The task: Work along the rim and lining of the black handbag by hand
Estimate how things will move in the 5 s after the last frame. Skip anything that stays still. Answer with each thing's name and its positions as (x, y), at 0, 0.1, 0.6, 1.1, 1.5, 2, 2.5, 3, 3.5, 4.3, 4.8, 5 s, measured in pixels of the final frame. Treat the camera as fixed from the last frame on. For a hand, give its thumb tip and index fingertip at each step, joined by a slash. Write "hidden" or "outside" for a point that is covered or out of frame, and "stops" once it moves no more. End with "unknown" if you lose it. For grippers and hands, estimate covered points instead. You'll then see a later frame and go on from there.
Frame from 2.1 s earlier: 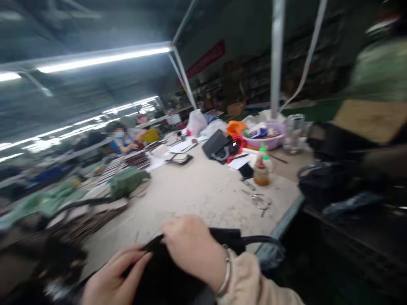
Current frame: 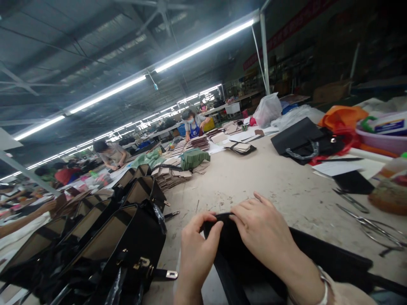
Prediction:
black handbag: (264, 271) (263, 269) (251, 269) (249, 261) (257, 270) (258, 272) (255, 274) (249, 276) (254, 276) (252, 273) (253, 274) (255, 272)
left hand: (218, 222)/(216, 221) (216, 227)/(213, 221) (205, 234)/(207, 217) (206, 231)/(211, 221) (212, 228)/(216, 227) (209, 223)/(213, 228) (208, 224)/(213, 229) (207, 230)/(204, 219) (208, 233)/(206, 215) (206, 231)/(204, 215) (207, 233)/(205, 217) (208, 231)/(205, 218)
right hand: (235, 213)/(234, 221) (235, 214)/(234, 221) (233, 216)/(231, 220) (233, 214)/(231, 215) (233, 216)/(231, 217) (232, 217)/(230, 216) (225, 221)/(220, 217) (222, 220)/(219, 222) (224, 217)/(222, 220) (220, 221)/(216, 217) (221, 218)/(220, 221) (221, 217)/(220, 218)

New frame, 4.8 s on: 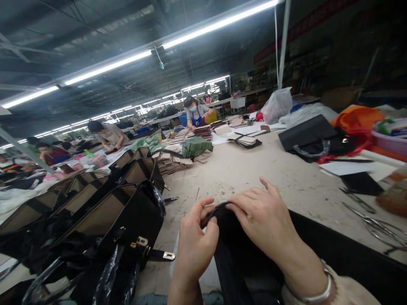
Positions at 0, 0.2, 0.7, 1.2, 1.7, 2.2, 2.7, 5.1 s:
black handbag: (267, 261) (269, 259) (272, 262) (270, 259) (269, 258) (269, 260) (276, 264) hidden
right hand: (231, 203)/(230, 205) (232, 202)/(230, 203) (238, 204)/(233, 195) (232, 205)/(229, 203) (227, 203)/(226, 206) stops

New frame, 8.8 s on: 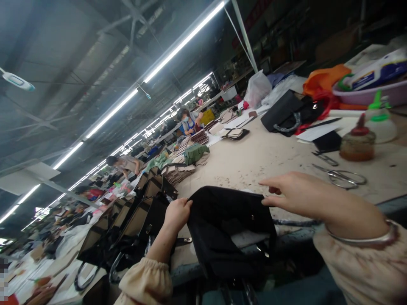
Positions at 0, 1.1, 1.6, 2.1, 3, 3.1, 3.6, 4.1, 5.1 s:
black handbag: (230, 233) (207, 282) (205, 246) (225, 221) (226, 199) (228, 200) (220, 198) (210, 204) (212, 203)
right hand: (264, 198)/(258, 185) outside/(237, 301) (256, 236)/(247, 248) (252, 229)/(246, 227) unknown

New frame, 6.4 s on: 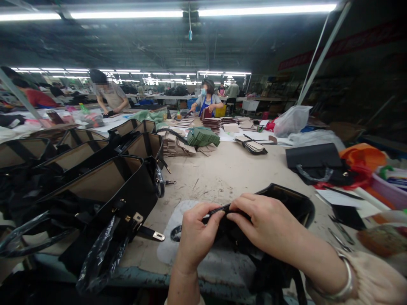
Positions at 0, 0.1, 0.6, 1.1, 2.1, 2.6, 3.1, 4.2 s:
left hand: (222, 212)/(226, 211) (222, 212)/(227, 208) (228, 212)/(232, 213) (230, 213)/(233, 211) (226, 212)/(230, 210) (227, 213)/(232, 211) (228, 216)/(233, 217) (230, 216)/(232, 216)
right hand: (233, 213)/(235, 216) (237, 213)/(239, 217) (242, 207)/(245, 212) (244, 206)/(246, 211) (238, 216)/(230, 215) (237, 214)/(231, 215) (231, 211)/(226, 215) (239, 212)/(225, 216)

